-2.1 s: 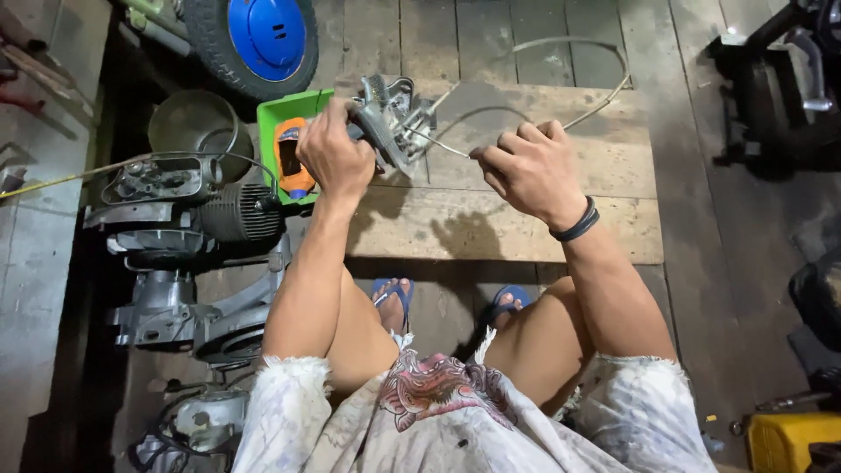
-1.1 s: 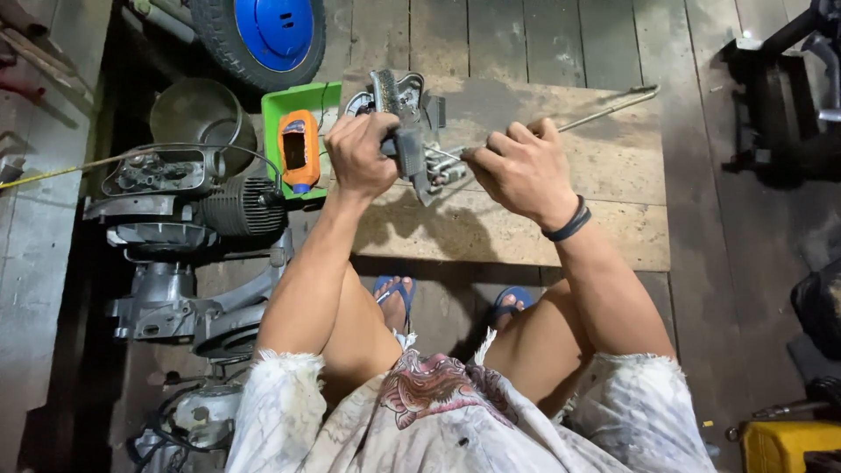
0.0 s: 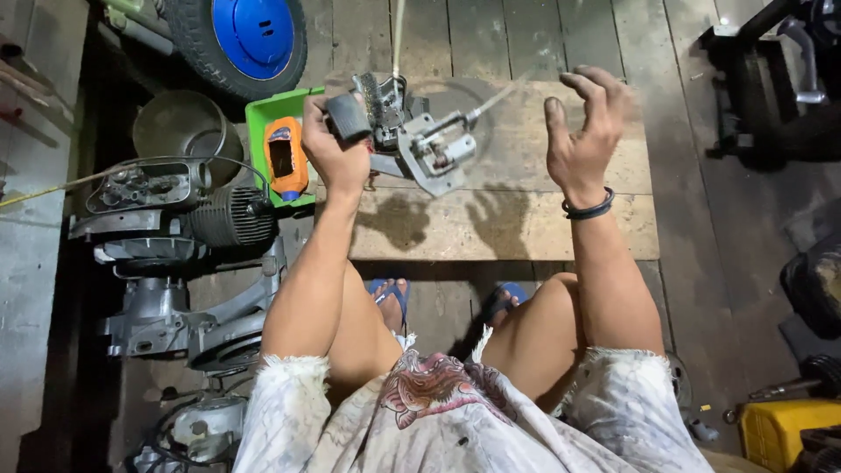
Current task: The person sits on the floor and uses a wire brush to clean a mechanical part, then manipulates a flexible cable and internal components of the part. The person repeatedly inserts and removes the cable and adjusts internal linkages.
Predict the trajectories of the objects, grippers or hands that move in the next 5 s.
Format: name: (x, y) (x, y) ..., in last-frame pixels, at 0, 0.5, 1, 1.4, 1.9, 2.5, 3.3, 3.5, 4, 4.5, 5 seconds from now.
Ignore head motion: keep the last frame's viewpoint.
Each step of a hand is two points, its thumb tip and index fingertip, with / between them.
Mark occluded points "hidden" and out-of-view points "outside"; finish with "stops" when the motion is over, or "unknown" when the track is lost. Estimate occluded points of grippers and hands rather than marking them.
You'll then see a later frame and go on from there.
grey metal brake pedal assembly: (420, 155) (422, 124) (439, 143) (444, 150) (447, 149) (461, 146) (477, 138) (482, 138) (482, 121) (491, 128) (481, 130)
long flexible brake cable: (499, 97) (485, 23) (535, 45) (549, 41) (548, 43) (567, 38) (594, 33) (610, 29) (623, 39) (647, 47) (648, 43)
left hand: (361, 97)/(341, 108) (346, 91)/(337, 104) (384, 102)/(366, 114) (400, 110)/(381, 113) (415, 120)/(402, 126) (432, 131)/(415, 130) (426, 141)/(413, 125) (420, 142)/(409, 117) (438, 162)/(420, 138) (451, 124)/(443, 140) (422, 134)/(432, 121)
right hand: (554, 95)/(562, 77) (472, 129)/(463, 123) (476, 105)/(472, 91) (472, 113)/(473, 101) (470, 108)/(476, 98) (487, 106)/(493, 100) (504, 98)/(519, 86) (510, 99)/(527, 86) (514, 96)/(530, 87) (544, 83)/(550, 80) (530, 86)/(540, 81)

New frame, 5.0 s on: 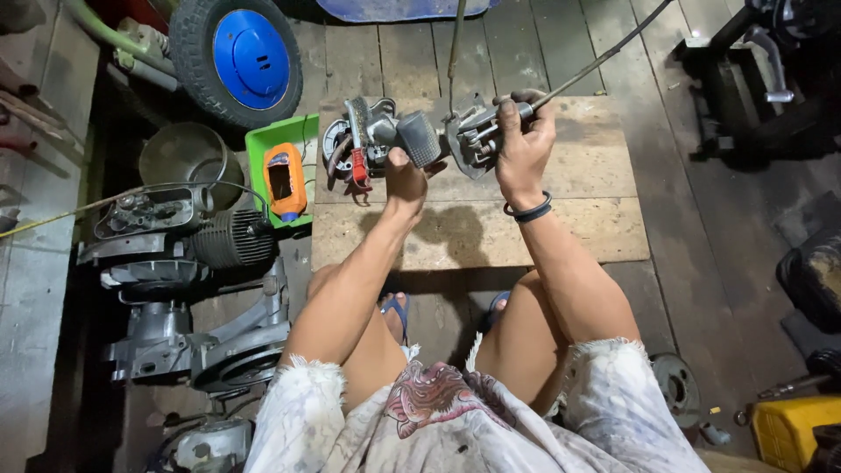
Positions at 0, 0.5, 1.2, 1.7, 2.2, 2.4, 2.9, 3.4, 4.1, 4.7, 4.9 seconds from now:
grey metal brake pedal assembly: (465, 141) (462, 141) (439, 142) (429, 150) (427, 152) (425, 151) (410, 151) stops
long flexible brake cable: (611, 53) (607, 60) (574, 57) (576, 65) (592, 58) (600, 53) (581, 49) (589, 59) (604, 57) (600, 55) (576, 60)
left hand: (411, 149)/(420, 137) (402, 167)/(407, 158) (397, 147)/(396, 151) (386, 133)/(391, 140) (392, 124)/(393, 129) (401, 135)/(401, 141) (387, 136)/(378, 143) (377, 136)/(393, 141) (384, 144)/(385, 154) (371, 128)/(381, 143) (375, 131)/(392, 135)
right hand: (505, 96)/(515, 91) (505, 102)/(512, 95) (475, 111)/(479, 102) (464, 115)/(456, 124) (463, 119)/(460, 119) (463, 123)/(467, 118) (440, 141)/(458, 117) (486, 119)/(480, 92) (504, 113)/(496, 121) (468, 132)/(458, 133) (476, 143)/(459, 121)

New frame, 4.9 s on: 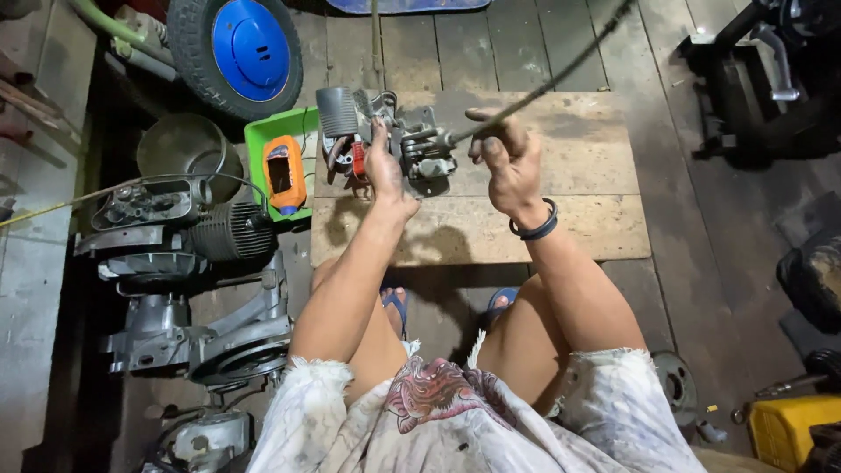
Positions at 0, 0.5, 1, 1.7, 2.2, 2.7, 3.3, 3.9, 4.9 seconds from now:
grey metal brake pedal assembly: (415, 148) (400, 142) (408, 145) (403, 147) (399, 146) (394, 151) (395, 150) (395, 148) (429, 154)
long flexible brake cable: (585, 53) (256, 58) (551, 62) (264, 65) (162, 109) (176, 121) (311, 62) (302, 56) (587, 74)
left hand: (378, 124)/(395, 128) (369, 103)/(404, 125) (366, 115)/(394, 126) (380, 118)/(405, 133) (350, 110)/(393, 124) (358, 105)/(395, 131) (359, 115)/(393, 134) (355, 113)/(394, 135) (409, 121)/(410, 149)
right hand: (481, 136)/(464, 114) (438, 148)/(438, 134) (424, 169)/(445, 135) (410, 179)/(426, 143) (447, 147)/(445, 128) (445, 142)/(440, 134) (414, 179)/(414, 157) (415, 180)/(412, 154) (470, 170)/(499, 108)

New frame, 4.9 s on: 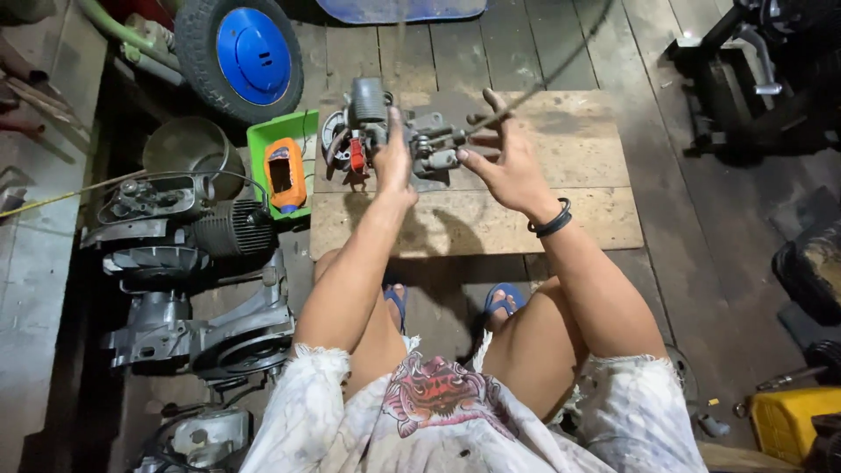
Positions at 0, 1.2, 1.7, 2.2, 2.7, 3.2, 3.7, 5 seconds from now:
grey metal brake pedal assembly: (420, 142) (390, 144) (401, 147) (401, 145) (415, 146) (444, 137) (455, 135) (474, 133)
long flexible brake cable: (568, 60) (526, 62) (496, 74) (511, 55) (522, 25) (560, 21) (546, 118) (502, 75)
left hand: (401, 107)/(403, 140) (373, 146)/(346, 135) (395, 141)/(367, 123) (380, 149)/(361, 136) (401, 133)/(387, 124) (420, 157)/(419, 138) (420, 154)/(426, 147) (433, 155)/(439, 142)
right hand: (459, 153)/(486, 94) (447, 167)/(455, 126) (460, 165)/(463, 155) (438, 184)/(431, 126) (436, 184)/(436, 132) (473, 176)/(477, 122) (473, 172)/(480, 116) (465, 205)/(480, 108)

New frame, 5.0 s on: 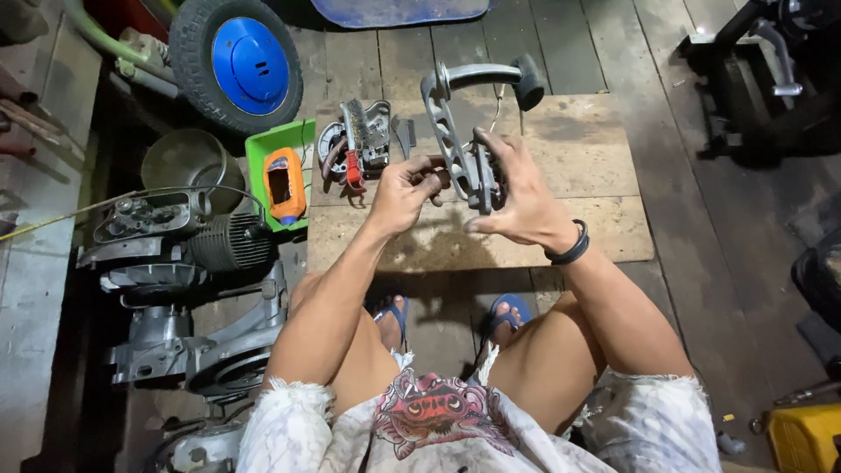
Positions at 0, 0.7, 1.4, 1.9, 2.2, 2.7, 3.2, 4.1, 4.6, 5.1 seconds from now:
grey metal brake pedal assembly: (470, 158) (515, 129) (547, 131) (534, 132) (519, 138) (493, 151) (490, 158) (504, 154) (491, 162) (478, 163)
long flexible brake cable: (501, 95) (496, 199) (489, 188) (467, 238) (471, 238) (457, 287) (462, 313) (456, 298) (466, 289) (459, 296)
left hand: (430, 175)/(436, 162) (443, 168)/(448, 155) (445, 198)/(452, 183) (473, 202)/(475, 187) (467, 187)/(470, 175) (456, 172)/(451, 163) (459, 174)/(456, 166) (435, 177)/(435, 170) (455, 188)/(451, 181) (444, 195)/(440, 188)
right hand: (461, 234)/(477, 130) (537, 165)/(525, 106) (602, 137)/(551, 120) (579, 127)/(533, 111) (561, 120)/(515, 121) (527, 137)/(495, 139) (530, 143)/(486, 150) (546, 137)/(502, 142) (526, 153)/(497, 154) (521, 156)/(485, 159)

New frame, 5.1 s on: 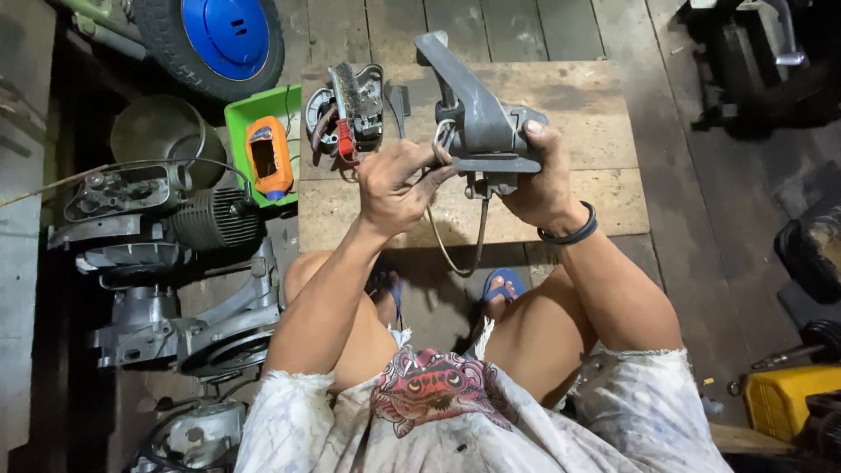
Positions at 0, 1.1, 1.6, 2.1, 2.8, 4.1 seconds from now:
grey metal brake pedal assembly: (486, 131) (462, 114) (403, 125) (416, 128) (362, 124) (331, 116)
long flexible brake cable: (464, 273) (677, 60) (651, 72) (549, 119) (478, 167) (525, 98)
left hand: (448, 167)/(444, 159) (442, 129)/(431, 109) (411, 111)/(391, 104) (421, 117)/(403, 95) (361, 91)/(337, 73) (289, 82)/(286, 83)
right hand: (533, 124)/(493, 127) (455, 163)/(479, 104) (411, 190)/(422, 138) (445, 147)/(449, 138) (518, 125)/(516, 125) (486, 130)/(471, 115)

